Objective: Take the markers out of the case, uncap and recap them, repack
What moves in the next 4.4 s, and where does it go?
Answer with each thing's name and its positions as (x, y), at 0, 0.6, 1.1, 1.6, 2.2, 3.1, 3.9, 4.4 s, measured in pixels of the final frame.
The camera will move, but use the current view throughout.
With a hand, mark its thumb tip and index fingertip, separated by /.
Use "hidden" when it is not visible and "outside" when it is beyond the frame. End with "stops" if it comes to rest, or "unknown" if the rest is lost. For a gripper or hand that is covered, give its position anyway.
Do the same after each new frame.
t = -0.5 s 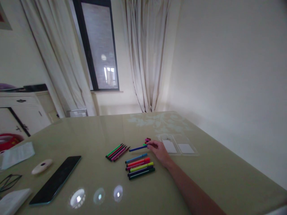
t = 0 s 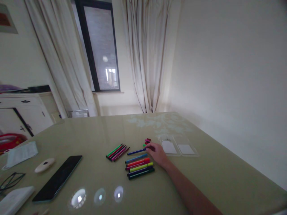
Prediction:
brown marker: (122, 154) (122, 154) (124, 151) (126, 148) (132, 149) (137, 153) (139, 156) (139, 155)
brown marker cap: (149, 140) hidden hidden (152, 140) (144, 148) (143, 152) (147, 155) (148, 153)
right hand: (146, 149)/(144, 148) (150, 145)/(146, 144) (152, 138)/(152, 141) (150, 141)/(149, 141) (146, 150)/(143, 148) (142, 151)/(141, 150) (150, 146)/(146, 143) (151, 146)/(148, 144)

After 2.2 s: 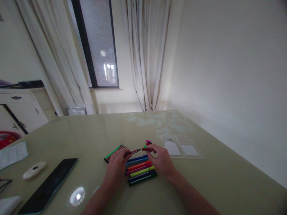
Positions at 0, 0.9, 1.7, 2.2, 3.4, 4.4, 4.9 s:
brown marker: (133, 152) (138, 156) (140, 158) (140, 157) hidden hidden hidden
black marker: (118, 153) (118, 153) (118, 153) (118, 153) (132, 155) (131, 154) (136, 154)
brown marker cap: (146, 149) (144, 154) (149, 156) (149, 155) hidden hidden hidden
black marker cap: hidden (149, 144) (151, 145) (153, 146) (143, 151) (142, 150) (141, 152)
left hand: (130, 154)/(132, 154) (134, 156)/(137, 156) (137, 163)/(138, 162) (131, 155)/(132, 156) (131, 155)/(133, 155) (131, 155)/(134, 153) (134, 157)/(135, 155)
right hand: (148, 152)/(144, 150) (144, 153)/(142, 152) (151, 147)/(147, 143) (153, 147)/(150, 144) (142, 151)/(141, 150) (143, 151)/(142, 149) (142, 154)/(140, 152)

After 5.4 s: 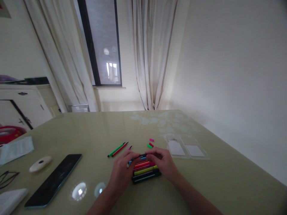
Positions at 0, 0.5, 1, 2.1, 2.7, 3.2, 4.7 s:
pink marker: (128, 149) (128, 149) (128, 149) (139, 151) (142, 152) (144, 155) (143, 159)
red marker: (120, 149) (120, 149) (120, 149) (120, 149) (120, 149) (120, 149) (127, 151)
black marker cap: (145, 155) (145, 155) (151, 153) stops
pink marker cap: (152, 140) (152, 140) (152, 140) (150, 147) (150, 149) (148, 154) (150, 157)
left hand: (139, 157)/(141, 157) (139, 158)/(141, 157) (134, 155)/(135, 152) (133, 152)/(134, 153) (136, 154)/(136, 155) (137, 155)/(139, 156) (123, 152)/(124, 153)
right hand: (147, 156)/(145, 154) (145, 156)/(144, 156) (156, 145)/(151, 140) (150, 147)/(148, 148) (148, 150)/(147, 149) (148, 154)/(147, 153) (155, 149)/(150, 148)

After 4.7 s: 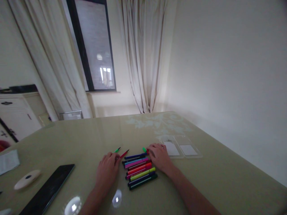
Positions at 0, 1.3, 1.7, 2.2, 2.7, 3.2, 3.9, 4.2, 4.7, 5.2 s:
red marker: (122, 156) (132, 154) (132, 153) (133, 153) (136, 155) (140, 158) (137, 160) stops
green marker: (115, 152) (115, 152) (115, 152) (115, 152) (115, 152) (115, 152) (115, 152) (115, 153) (130, 153) (137, 154)
red marker cap: (148, 150) (145, 150) (147, 147) (149, 148) (147, 152) (147, 155) (143, 154) (143, 154) (143, 154) hidden
green marker cap: (144, 150) (144, 150) (144, 150) (144, 150) (144, 150) (144, 150) (144, 150) (150, 145) (145, 150) (145, 153)
left hand: (119, 157)/(120, 159) (129, 155)/(131, 156) (129, 155)/(130, 155) (130, 156)/(132, 156) (132, 158)/(134, 158) (134, 160)/(137, 159) (124, 155)/(127, 155) (111, 157)/(111, 158) (129, 156)/(129, 158) (133, 159)/(135, 160)
right hand: (151, 151)/(146, 151) (147, 149)/(145, 150) (148, 147)/(147, 147) (146, 147)/(150, 150) (144, 153)/(144, 151) (145, 157)/(143, 156) (144, 150)/(144, 154) (150, 149)/(149, 149) (146, 150)/(145, 150) (146, 153)/(145, 153)

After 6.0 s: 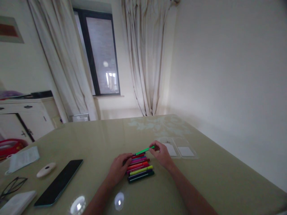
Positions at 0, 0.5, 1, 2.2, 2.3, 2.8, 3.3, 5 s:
green marker: (144, 150) (141, 165) (142, 166) (141, 164) (142, 166) (136, 163) (131, 160) (125, 146)
orange marker: (138, 165) (138, 165) (139, 166) (139, 168) (140, 169) (143, 166) (138, 161) (123, 150)
left hand: (131, 158)/(133, 156) (133, 160)/(135, 153) (132, 158)/(131, 149) (127, 153)/(129, 148) (128, 153)/(129, 148) (150, 162)/(143, 151) (149, 156)/(140, 146) (123, 150)/(118, 142)
right hand: (150, 149)/(150, 148) (144, 161)/(142, 159) (144, 152)/(141, 150) (137, 153)/(138, 149) (137, 153)/(137, 150) (159, 138)/(153, 136) (175, 137)/(174, 137) (172, 147)/(167, 143)

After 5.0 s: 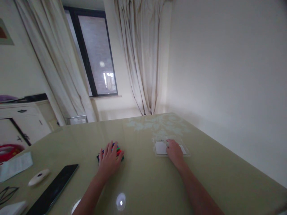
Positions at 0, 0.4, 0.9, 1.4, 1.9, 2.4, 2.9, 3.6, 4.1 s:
green marker: (118, 150) (106, 150) stops
orange marker: (117, 155) (107, 153) stops
dark purple marker: hidden (110, 165) (110, 165) (110, 165) (110, 165) (105, 169) (129, 158) (125, 162) (126, 168)
dark green marker: hidden (117, 165) (119, 165) (131, 162) (129, 164) (128, 172) stops
dark green marker cap: hidden (121, 159) (124, 161) (136, 161) (146, 145) stops
dark purple marker cap: hidden hidden hidden (119, 158) (125, 158) (130, 157) (135, 156) (146, 150) (147, 149)
left hand: (120, 152)/(116, 143) (116, 165)/(115, 154) (120, 165)/(119, 165) (132, 164)/(133, 166) (129, 166)/(134, 160) (128, 165)/(129, 166) (127, 162)/(127, 162) (125, 164)/(128, 156) (120, 158)/(121, 160)
right hand: (170, 147)/(166, 142) (170, 145)/(164, 140) (139, 156)/(137, 152) (134, 161)/(132, 163) (148, 145)/(146, 145) (150, 147)/(147, 146) (135, 159)/(132, 154) (146, 149)/(145, 150) (147, 148)/(147, 149)

